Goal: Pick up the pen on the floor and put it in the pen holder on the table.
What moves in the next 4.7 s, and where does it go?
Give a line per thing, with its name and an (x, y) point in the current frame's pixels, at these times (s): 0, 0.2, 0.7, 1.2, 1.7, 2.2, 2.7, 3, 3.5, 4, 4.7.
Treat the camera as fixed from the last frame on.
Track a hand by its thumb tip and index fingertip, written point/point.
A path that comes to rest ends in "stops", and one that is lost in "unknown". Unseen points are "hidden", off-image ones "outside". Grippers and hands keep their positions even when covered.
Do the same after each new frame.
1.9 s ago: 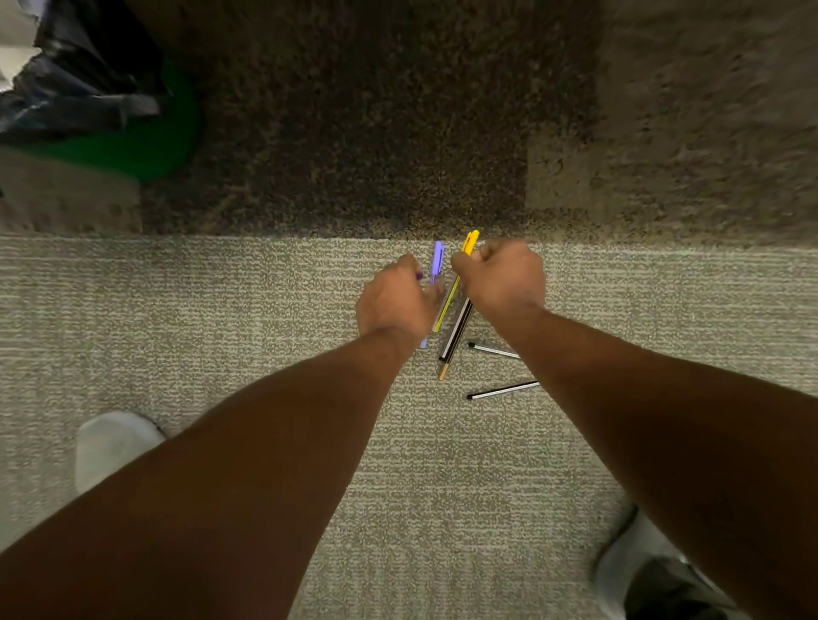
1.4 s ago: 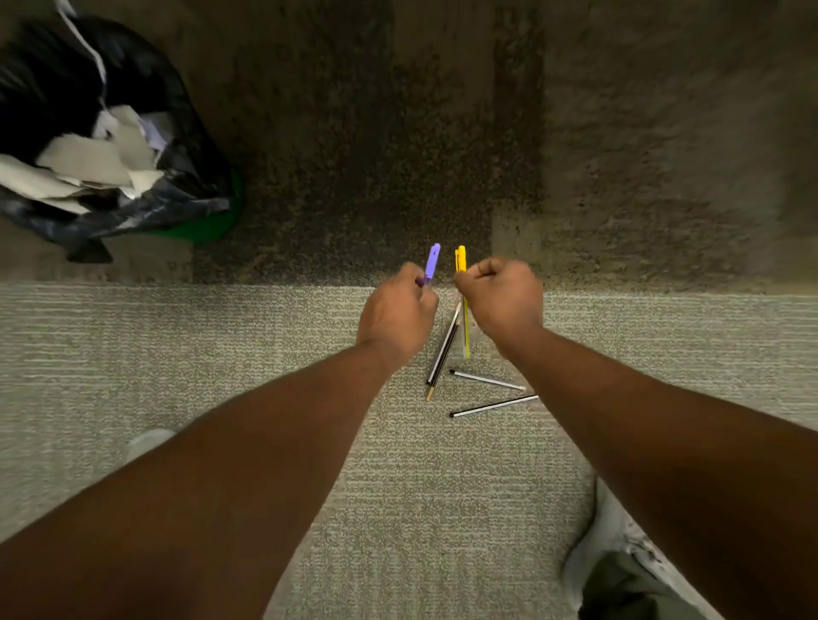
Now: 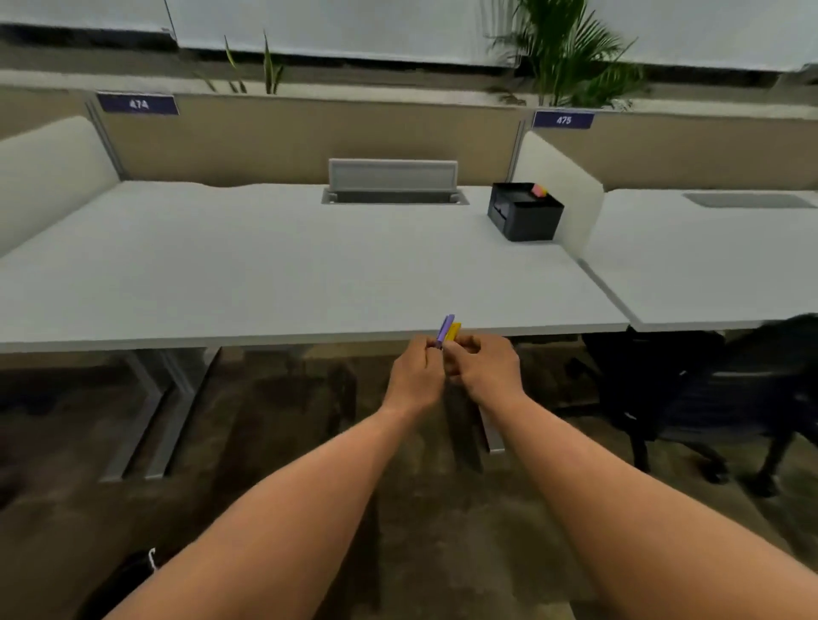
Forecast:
purple pen: (442, 335) (479, 271) (507, 178) (500, 138) (518, 124) (525, 157) (522, 179) stops
yellow pen: (451, 336) (487, 273) (512, 177) (501, 137) (521, 122) (527, 153) hidden hidden hidden (531, 179) (531, 179)
pair of long striped pencils: outside outside outside outside outside outside (496, 107) (490, 109) (466, 89) hidden hidden
pair of striped black-ended pencils: outside outside outside outside outside outside outside (493, 163) hidden hidden hidden
left hand: (435, 343)/(445, 350) (471, 280)/(476, 296) (500, 183)/(501, 205) (498, 156)/(493, 150) (503, 140)/(499, 125) (486, 159)/(488, 142) (482, 170)/(484, 153) (472, 167)/(472, 149) (450, 152)/(447, 130) (438, 185)/(426, 162) (445, 281)/(423, 259)
right hand: (446, 338)/(444, 348) (480, 279)/(483, 274) (516, 158)/(508, 181) (504, 123)/(502, 142) (529, 115)/(531, 127) (536, 152)/(533, 155) (529, 183)/(525, 179) (528, 171)/(525, 165) (496, 150)/(497, 150) (458, 175)/(462, 162) (464, 281)/(465, 259)

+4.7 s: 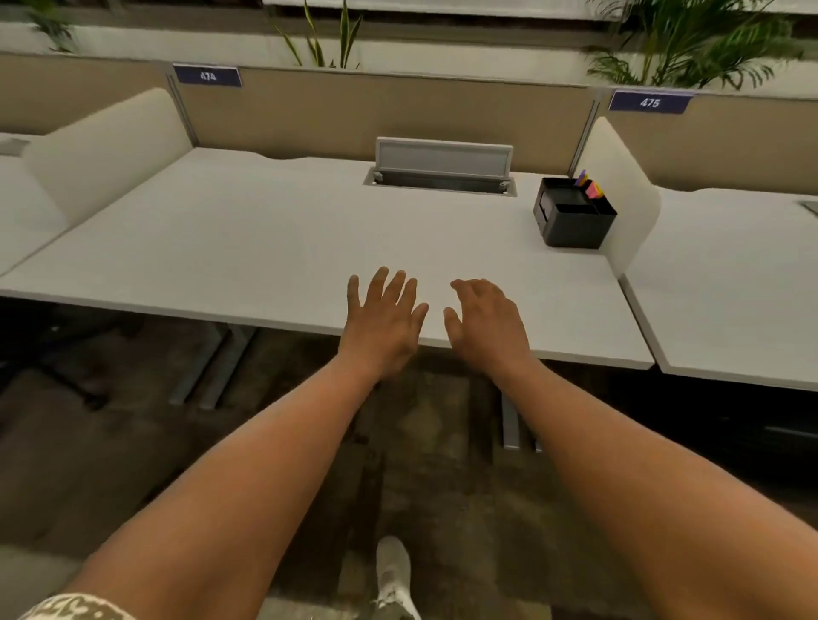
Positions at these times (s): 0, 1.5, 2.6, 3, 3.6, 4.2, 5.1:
pair of long striped pencils: hidden hidden hidden hidden outside outside (373, 405)
pair of striped black-ended pencils: hidden hidden hidden hidden outside outside (306, 469)
left hand: (422, 308)/(411, 279) outside outside outside outside outside (381, 409)/(367, 430)
right hand: (446, 309)/(456, 282) outside/(302, 605) outside outside outside outside (409, 382)/(433, 353)

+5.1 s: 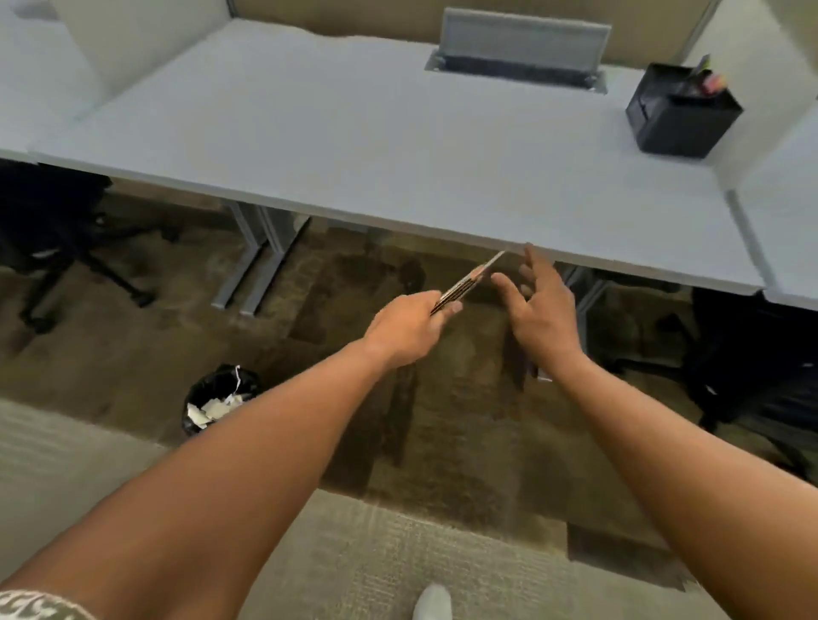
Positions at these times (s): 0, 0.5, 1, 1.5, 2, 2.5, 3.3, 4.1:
pair of long striped pencils: (454, 293) (528, 210) (542, 114) (608, 62) (660, 12) (690, 18) outside (680, 41)
pair of striped black-ended pencils: (451, 298) (531, 213) (544, 117) (604, 66) (656, 18) (686, 22) outside (682, 44)
left hand: (461, 299)/(442, 321) (564, 219)/(543, 235) (550, 138)/(539, 139) (616, 72)/(597, 99) (603, 8)/(633, 35) (649, 18)/(649, 54) (618, 1)/(615, 23) (612, 22)/(613, 28)
right hand: (496, 271)/(521, 245) (570, 142)/(549, 148) (590, 50)/(565, 90) (628, 34)/(613, 54) outside/(652, 11) outside/(668, 25) outside (672, 41)/(678, 56)

